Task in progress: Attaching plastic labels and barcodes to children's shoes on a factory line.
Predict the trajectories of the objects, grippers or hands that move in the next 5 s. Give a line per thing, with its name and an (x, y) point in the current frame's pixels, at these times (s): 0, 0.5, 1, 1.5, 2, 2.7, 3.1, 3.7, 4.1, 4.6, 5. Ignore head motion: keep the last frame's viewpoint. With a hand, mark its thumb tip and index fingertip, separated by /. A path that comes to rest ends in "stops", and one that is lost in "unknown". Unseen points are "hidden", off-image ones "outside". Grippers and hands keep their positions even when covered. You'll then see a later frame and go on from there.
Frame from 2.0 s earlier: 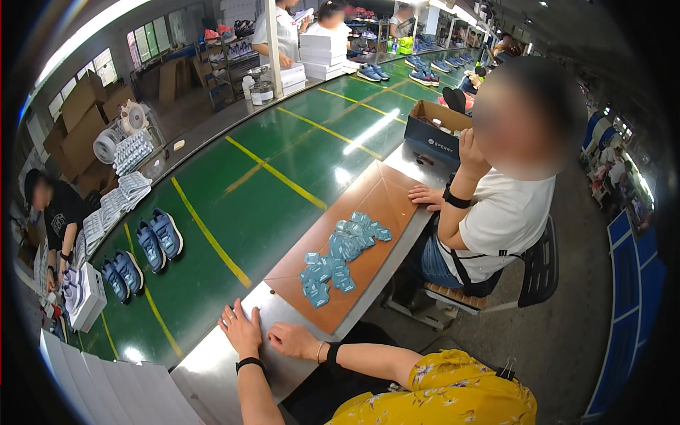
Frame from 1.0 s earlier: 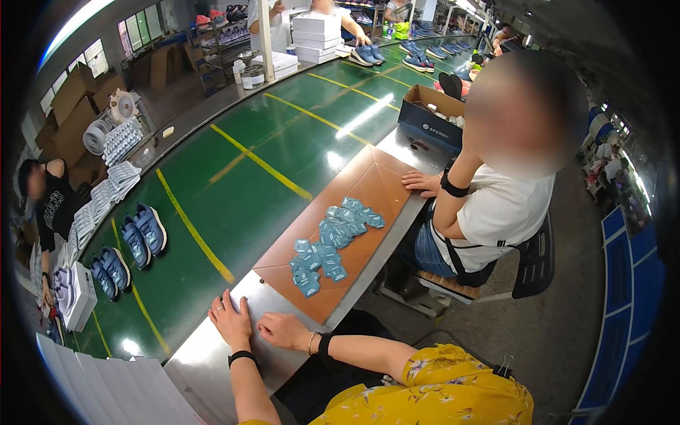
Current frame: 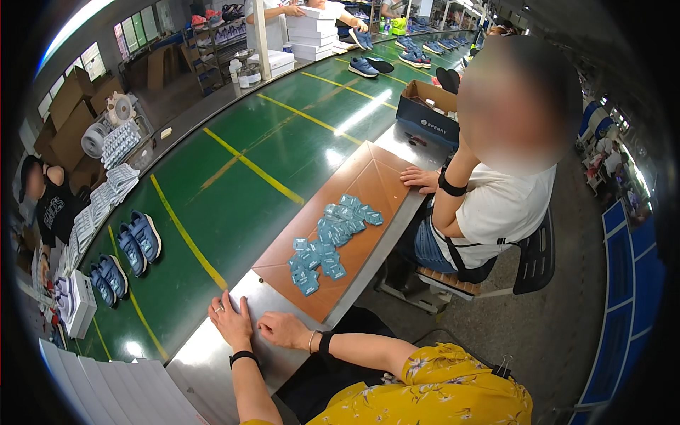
right hand: (263, 328)/(264, 327) (373, 354)/(370, 349) (376, 346)/(378, 342) (375, 345)/(377, 343) (349, 363)/(348, 353) (324, 407)/(324, 404) (308, 386)/(313, 380) (294, 343)/(304, 342) stops

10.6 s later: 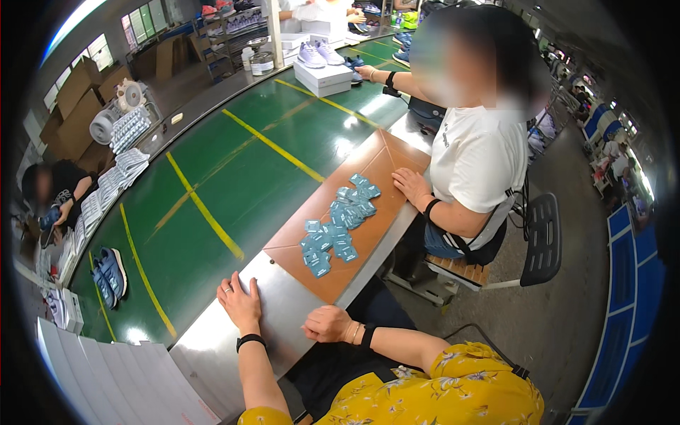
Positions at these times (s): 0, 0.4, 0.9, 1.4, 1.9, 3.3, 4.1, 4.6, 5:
blue children's sneaker: (354, 74) (354, 74) (354, 74) (354, 74) (354, 74) (354, 74) (267, 202) (256, 310) (262, 306)
left hand: (252, 282)/(234, 275) (252, 282)/(234, 275) (252, 281)/(234, 274) (253, 281)/(235, 274) (254, 281)/(236, 274) (255, 283)/(235, 277) (255, 279)/(237, 273) (280, 327)/(256, 307) (274, 318)/(252, 298)

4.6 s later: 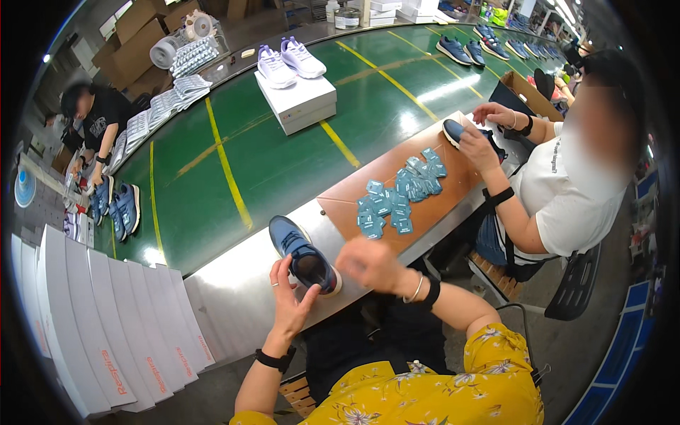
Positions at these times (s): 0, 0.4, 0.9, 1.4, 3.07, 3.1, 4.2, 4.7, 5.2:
blue children's sneaker: (302, 254) (305, 254) (314, 265) stops
small teal plastic label: hidden (378, 185) (369, 187) (297, 229) (308, 246) (309, 247) (305, 247) (305, 236) (307, 241)
left hand: (313, 284)/(292, 256) (307, 273)/(291, 245) (307, 289)/(299, 257) (301, 235)/(296, 224) (305, 244)/(303, 239) (306, 246)/(304, 241) (305, 243)/(303, 240) (305, 239)/(299, 232) (302, 240)/(300, 234)
right hand: (341, 264)/(344, 258) (372, 190)/(381, 175) (370, 185)/(367, 185) (320, 218)/(318, 214) (319, 243)/(314, 229) (319, 243)/(314, 229) (315, 247)/(312, 238) (323, 240)/(316, 234) (316, 248)/(309, 237)

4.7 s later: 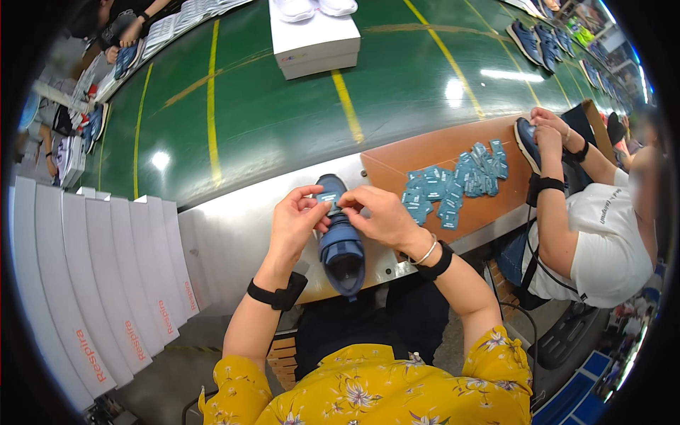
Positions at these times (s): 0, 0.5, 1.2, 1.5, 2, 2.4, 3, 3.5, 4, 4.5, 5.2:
small teal plastic label: (329, 200) (330, 206) (331, 205) (330, 202) (320, 214) (326, 203) (322, 204) (332, 199) stops
left hand: (329, 203)/(323, 191) (324, 203)/(322, 193) (325, 217)/(324, 214) (326, 215)/(327, 212) (316, 219)/(316, 219) (320, 214)/(318, 215) (321, 215)/(315, 214) (326, 213)/(323, 201) (325, 214)/(322, 211) stops
right hand: (350, 211)/(344, 203) (340, 218)/(335, 204) (338, 217)/(330, 198) (337, 215)/(334, 202) (329, 222)/(328, 214) (332, 216)/(331, 209) (332, 216)/(332, 208) (341, 210)/(339, 202) (342, 213)/(339, 206) (341, 220)/(337, 214) (348, 221)/(338, 215)

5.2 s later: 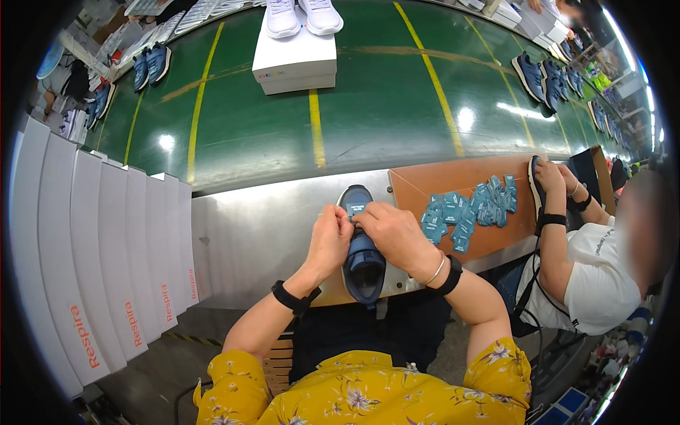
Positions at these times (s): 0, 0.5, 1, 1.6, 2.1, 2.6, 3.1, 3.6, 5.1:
blue children's sneaker: (361, 246) (361, 246) (361, 246) (361, 246) (361, 246) (361, 246) (361, 246) (365, 241) (408, 43)
small teal plastic label: (356, 210) (350, 215) (361, 209) (361, 209) (364, 210) (364, 209) (369, 212) (365, 210) (408, 33)
left hand: (346, 217)/(343, 216) (335, 221)/(332, 219) (345, 218)/(341, 216) (352, 222)/(346, 220) (355, 228)/(354, 225) (358, 221)/(349, 216) (360, 216)/(355, 206) (357, 181)/(345, 178) (373, 116)/(373, 113)
right hand: (369, 231)/(361, 223) (357, 231)/(350, 222) (368, 227)/(362, 222) (365, 224)/(364, 214) (369, 222)/(367, 212) (378, 218)/(373, 200) (385, 223)/(380, 214) (400, 245)/(395, 236) (405, 254)/(403, 250)

